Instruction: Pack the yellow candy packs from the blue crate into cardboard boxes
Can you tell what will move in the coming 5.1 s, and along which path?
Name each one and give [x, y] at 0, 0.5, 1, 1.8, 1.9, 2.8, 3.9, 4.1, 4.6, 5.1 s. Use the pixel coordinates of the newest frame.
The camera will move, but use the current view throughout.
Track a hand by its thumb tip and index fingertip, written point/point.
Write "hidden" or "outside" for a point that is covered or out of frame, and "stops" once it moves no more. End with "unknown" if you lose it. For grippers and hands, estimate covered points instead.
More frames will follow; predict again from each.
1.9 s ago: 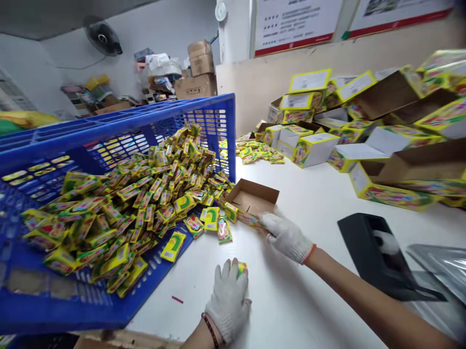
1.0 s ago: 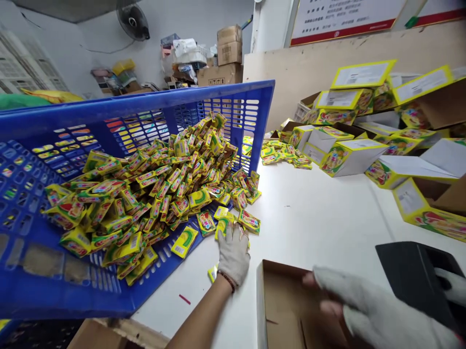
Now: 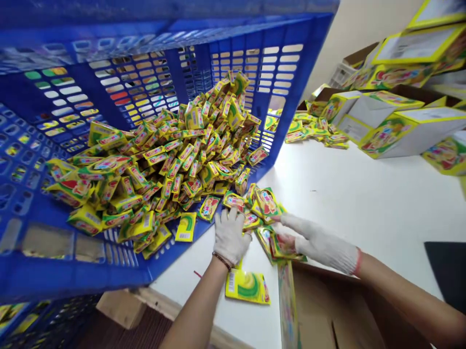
yellow candy pack stack: [247, 286] [247, 286] [287, 317] [261, 340] outside outside outside outside outside outside
yellow candy pack: [267, 202] [298, 209] stops
left hand: [249, 232]/[244, 218] [297, 246]/[303, 239] [277, 324]/[286, 299] [253, 319]/[279, 329] [271, 338]/outside outside outside outside outside outside
right hand: [280, 238]/[269, 222] [404, 302]/[361, 276] [292, 324]/[286, 283] [293, 332]/[277, 298] [298, 333]/[284, 311] [304, 346]/[288, 341] outside outside outside outside

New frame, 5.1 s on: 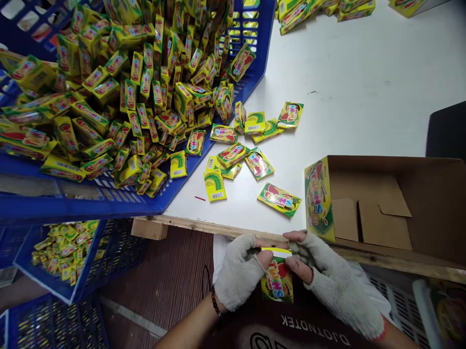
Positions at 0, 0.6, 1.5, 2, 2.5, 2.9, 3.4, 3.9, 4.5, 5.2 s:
yellow candy pack stack: [277, 276] [282, 279] [285, 276] [284, 280] [284, 282] [280, 282] [282, 282] [285, 283] [280, 280] [280, 279]
left hand: [275, 251]/[269, 255] [284, 265]/[276, 265] [279, 264]/[273, 262] [280, 268]/[277, 251] [277, 266]/[279, 260] [269, 255]/[267, 265] [269, 261]/[269, 269] [274, 266]/[272, 276] [268, 259]/[268, 268] [271, 266]/[266, 249]
right hand: [284, 253]/[281, 250] [279, 249]/[282, 262] [281, 248]/[285, 260] [288, 252]/[295, 271] [296, 259]/[293, 275] [287, 259]/[287, 271] [289, 258]/[296, 273] [295, 258]/[313, 274] [297, 269]/[291, 277] [291, 261]/[281, 255]

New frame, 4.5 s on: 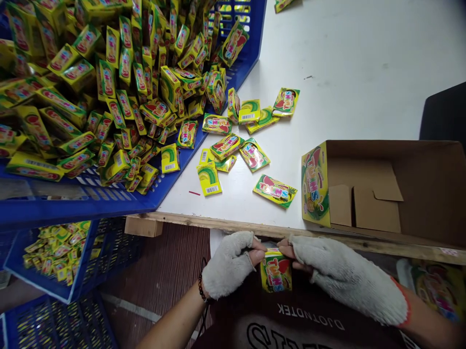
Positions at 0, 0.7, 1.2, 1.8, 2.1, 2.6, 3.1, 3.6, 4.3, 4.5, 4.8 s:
yellow candy pack stack: [277, 271] [277, 270] [277, 279] [279, 271] [270, 255] [280, 228] [256, 203] [262, 202] [262, 205] [266, 214] [269, 221]
yellow candy pack: [275, 191] [275, 191] [275, 191] [275, 191] [275, 191] [275, 191] [246, 196] hidden hidden hidden hidden
yellow candy pack: [254, 155] [254, 155] [254, 155] [254, 155] [254, 155] [254, 155] [254, 155] [254, 155] [254, 155] [265, 147] [261, 154]
yellow candy pack: [209, 179] [209, 179] [209, 179] [209, 179] [209, 179] [209, 179] [209, 179] [233, 190] [278, 186] stops
left hand: [265, 252]/[265, 259] [268, 258]/[263, 241] unknown
right hand: [293, 259]/[288, 268] [287, 252]/[277, 246] [278, 262]/[267, 259] [278, 244]/[271, 232] [280, 239]/[272, 210] [286, 230]/[277, 209] [269, 203]/[255, 195] [269, 185]/[247, 185] [285, 211]/[263, 198] [286, 218]/[266, 206] [291, 229]/[271, 218]

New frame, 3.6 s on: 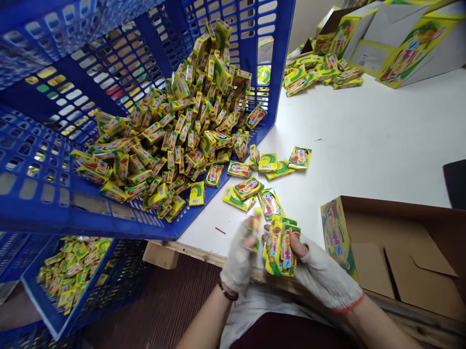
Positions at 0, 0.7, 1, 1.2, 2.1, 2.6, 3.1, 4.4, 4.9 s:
open cardboard display box: [397, 254] [397, 254] [397, 254] [397, 254] [397, 254] [397, 254] [397, 254] [397, 254] [440, 272]
yellow candy pack stack: [282, 247] [282, 252] [286, 264] [290, 273] [293, 271] [283, 275] [277, 253] [437, 257] [401, 290]
yellow candy pack: [270, 204] [270, 204] [284, 196] [280, 201] [276, 208] hidden hidden hidden hidden
yellow candy pack: [254, 231] [296, 233] [296, 233] [296, 233] [296, 233] [297, 237] hidden hidden hidden
yellow candy pack: [248, 188] [248, 188] [248, 188] [248, 188] [248, 188] [248, 188] [258, 179] hidden hidden
left hand: [253, 232]/[250, 213] [282, 207]/[267, 195] [284, 207]/[283, 202] [280, 243]/[289, 234] [270, 217]/[275, 211] [276, 245]/[287, 231] [253, 187]/[253, 178] [324, 256]/[303, 227] [349, 291]/[348, 244]
right hand: [288, 232]/[267, 228] [306, 263]/[283, 244] [309, 272]/[286, 254] [316, 288]/[292, 269] [322, 285]/[296, 263] [318, 289]/[279, 267] [294, 267]/[270, 233] [431, 275]/[399, 217] [366, 274]/[351, 266]

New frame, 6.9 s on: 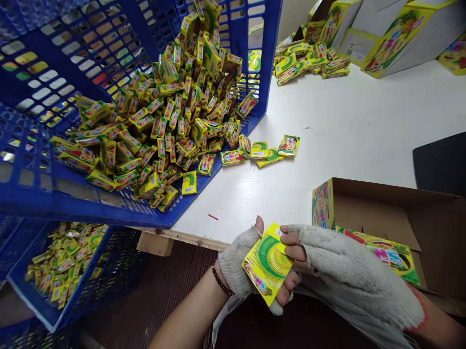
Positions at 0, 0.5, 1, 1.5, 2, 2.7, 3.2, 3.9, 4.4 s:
yellow candy pack stack: [269, 264] [274, 251] [270, 231] [271, 245] [270, 244] [274, 249] [267, 240] [287, 302] [288, 295]
left hand: [257, 216]/[294, 261] [255, 211]/[285, 235] [261, 231]/[252, 218] [274, 262]/[263, 222] [265, 257]/[258, 219] [271, 265]/[263, 229] [268, 252]/[253, 220] [279, 295]/[274, 284] [283, 286]/[277, 273]
right hand: [295, 255]/[277, 244] [289, 254]/[265, 245] [278, 236]/[266, 219] [293, 243]/[275, 232] [288, 239]/[277, 235] [277, 229]/[282, 241] [275, 237]/[269, 229] [290, 288]/[286, 285] [293, 283]/[287, 270]

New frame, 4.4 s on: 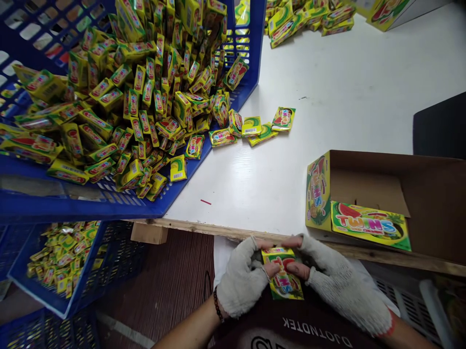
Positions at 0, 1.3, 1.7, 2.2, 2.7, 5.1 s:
open cardboard display box: [384, 202] [384, 202] [384, 202] [384, 202] [384, 202] [427, 207]
yellow candy pack stack: [283, 274] [253, 200] [249, 205] [255, 197] hidden [414, 169]
yellow candy pack: [222, 138] [222, 138] [222, 138] [222, 138] [240, 166] hidden
yellow candy pack: [178, 168] [239, 208] hidden hidden hidden hidden
left hand: [278, 264]/[272, 252] [234, 196]/[240, 193] [204, 147]/[192, 137] [227, 156]/[232, 156] [229, 174]/[231, 163] [385, 262]/[394, 234]
right hand: [288, 261]/[282, 248] [252, 191]/[245, 190] [257, 211]/[251, 191] [252, 201]/[251, 187] unknown

